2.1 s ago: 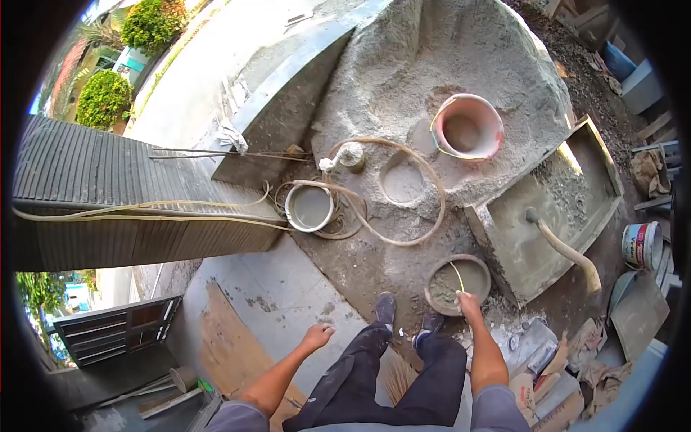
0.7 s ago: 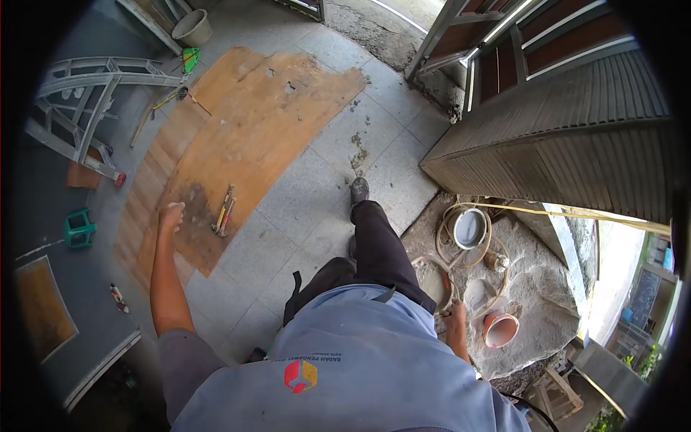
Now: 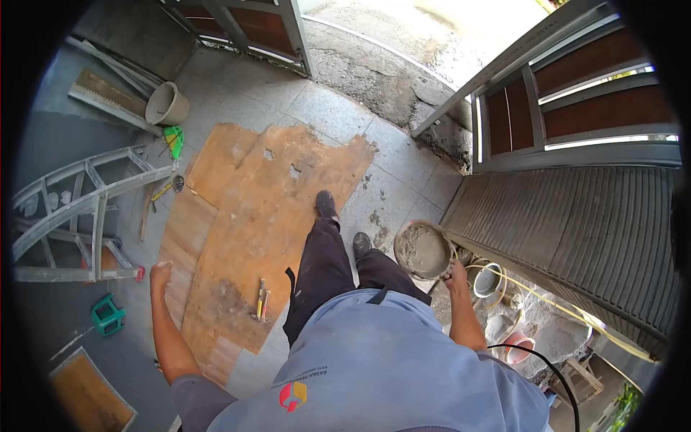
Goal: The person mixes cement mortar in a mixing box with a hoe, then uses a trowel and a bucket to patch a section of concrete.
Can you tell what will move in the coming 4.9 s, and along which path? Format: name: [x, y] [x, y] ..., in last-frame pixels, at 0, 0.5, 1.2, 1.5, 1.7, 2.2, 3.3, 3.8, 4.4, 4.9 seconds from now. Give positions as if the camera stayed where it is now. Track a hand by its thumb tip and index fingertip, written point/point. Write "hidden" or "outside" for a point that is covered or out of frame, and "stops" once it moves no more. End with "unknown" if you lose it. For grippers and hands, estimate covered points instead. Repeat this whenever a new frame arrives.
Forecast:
red mortar-stained bucket with yellow handle: [423, 249] [409, 170] [409, 131] [414, 72] [415, 55] [456, 21] [503, 20] [536, 34] [559, 58] [582, 81]
left hand: [169, 262]/[170, 268] [255, 59]/[255, 65] outside outside outside outside outside outside [580, 31]/[578, 31] [588, 42]/[586, 41]
right hand: [451, 258]/[452, 262] [428, 182]/[429, 186] [405, 138]/[401, 137] [416, 75]/[414, 74] [421, 61]/[418, 62] [462, 27]/[460, 26] [507, 24]/[506, 23] [538, 36]/[536, 35] [561, 60]/[560, 59] [583, 82]/[582, 81]

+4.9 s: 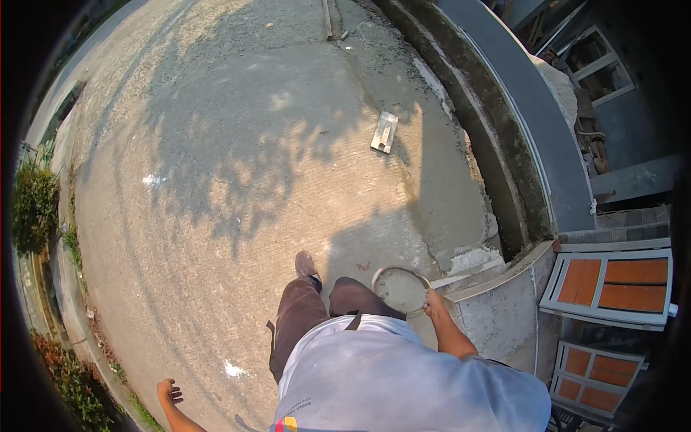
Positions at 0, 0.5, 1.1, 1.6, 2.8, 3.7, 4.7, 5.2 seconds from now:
red mortar-stained bucket with yellow handle: [401, 289] [374, 193] [360, 87] [339, 33] outside outside outside outside
left hand: [170, 378]/[172, 380] [123, 138]/[122, 145] [155, 61]/[152, 67] outside outside outside outside outside
right hand: [426, 289]/[425, 291] [398, 198]/[397, 200] [379, 87]/[377, 90] [356, 30]/[356, 31] outside outside outside outside

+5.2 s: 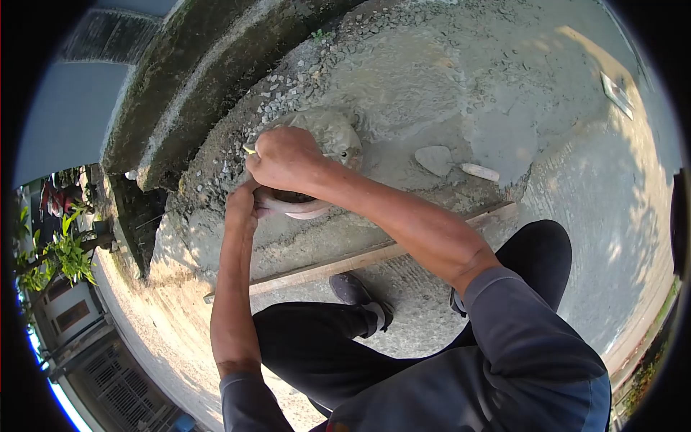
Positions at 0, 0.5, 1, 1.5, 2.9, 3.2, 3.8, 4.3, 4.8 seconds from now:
red mortar-stained bucket with yellow handle: [306, 173] [309, 174] [309, 161] [309, 152] [339, 112] [340, 113] [349, 97] [451, 38] [484, 56]
left hand: [256, 176]/[266, 182] [251, 178]/[252, 187] [265, 137]/[269, 145] [229, 164]/[237, 180] [281, 111]/[289, 115] [299, 92]/[287, 88] [306, 62]/[294, 53] [416, 10]/outside [474, 16]/outside
right hand: [254, 159]/[273, 163] [247, 141]/[267, 148] [291, 148]/[299, 142] [290, 154]/[301, 150] [395, 76]/[389, 80] [405, 88]/[396, 89] [412, 79]/[403, 77] [491, 25]/[479, 21] [515, 53]/[504, 48]

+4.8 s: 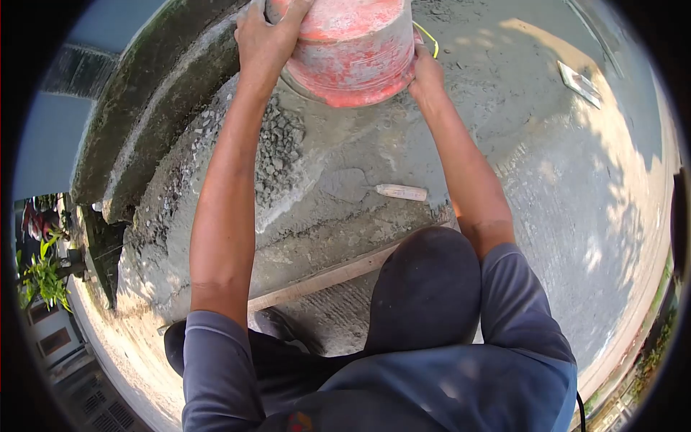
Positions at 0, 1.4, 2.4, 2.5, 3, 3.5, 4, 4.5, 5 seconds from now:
red mortar-stained bucket with yellow handle: [348, 49] [410, 28] [556, 166] [555, 170] stops
pointed trowel with pale handle: [374, 189] [374, 189] [374, 189] [374, 189] [361, 194] [288, 146] [220, 172] [245, 137] [218, 169]
left hand: [312, 5]/outside [139, 246]/[128, 237] [212, 187]/[206, 168] [217, 209]/[213, 186] [277, 360]/[277, 310] [242, 314]/[245, 274] [177, 300]/[180, 267] [169, 298]/[169, 268] [162, 299]/[151, 265]
right hand: [422, 43]/[410, 41] [471, 23]/[463, 24] [543, 177]/[555, 171] [537, 179]/[552, 171] [392, 201]/[391, 182] [309, 147]/[329, 153] [235, 178]/[248, 183] [259, 138]/[271, 145] [228, 176]/[242, 172]

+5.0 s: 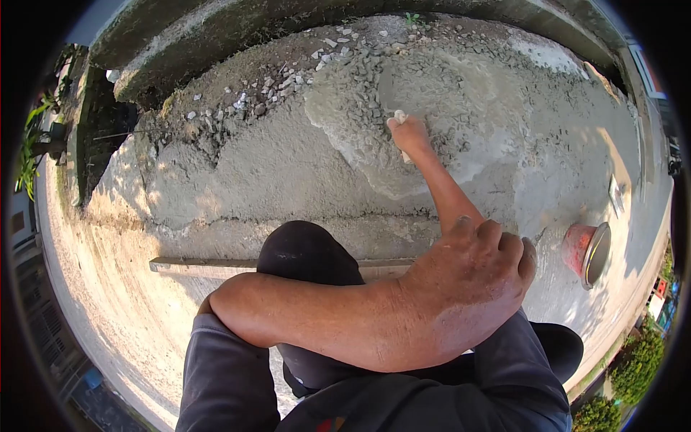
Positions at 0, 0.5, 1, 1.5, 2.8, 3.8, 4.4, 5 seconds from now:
pointed trowel with pale handle: [396, 110] [469, 132] [380, 125] [359, 135] [422, 126] [375, 107] [453, 88] [480, 104]
left hand: [484, 296]/[513, 249] [479, 277]/[504, 236] [475, 277]/[486, 240] [475, 275]/[486, 239] [487, 300]/[494, 272] [487, 297]/[501, 252] [497, 294]/[509, 244] [512, 283]/[523, 237]
right hand: [390, 122]/[400, 126] [450, 137]/[454, 147] [372, 139]/[384, 143] [364, 155]/[377, 144] [428, 144]/[430, 129] [378, 119]/[381, 117] [456, 98]/[460, 95] [487, 117]/[491, 110]

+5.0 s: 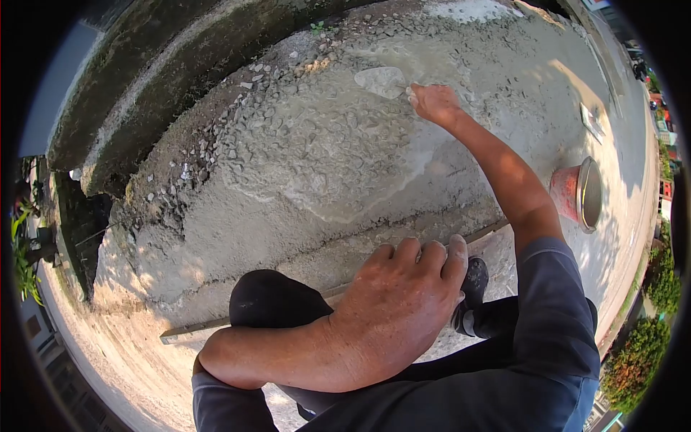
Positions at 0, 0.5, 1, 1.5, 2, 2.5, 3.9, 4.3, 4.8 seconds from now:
pointed trowel with pale handle: [403, 90] [382, 90] [280, 116] [232, 167] [228, 174] [374, 137] [252, 196] [393, 154] [395, 180]
left hand: [451, 301]/[453, 244] [443, 316]/[446, 262] [407, 313]/[407, 268] [380, 338]/[368, 281] [379, 339]/[376, 289] [391, 331]/[397, 288] [388, 316]/[389, 270] [449, 331]/[450, 306] [443, 319]/[460, 285]
right hand: [413, 101]/[416, 91] [381, 90]/[391, 102] [280, 124]/[289, 135] [236, 167]/[248, 172] [230, 180]/[240, 186] [362, 149]/[367, 156] [264, 222]/[268, 205] [395, 188]/[397, 166] [413, 203]/[408, 180]

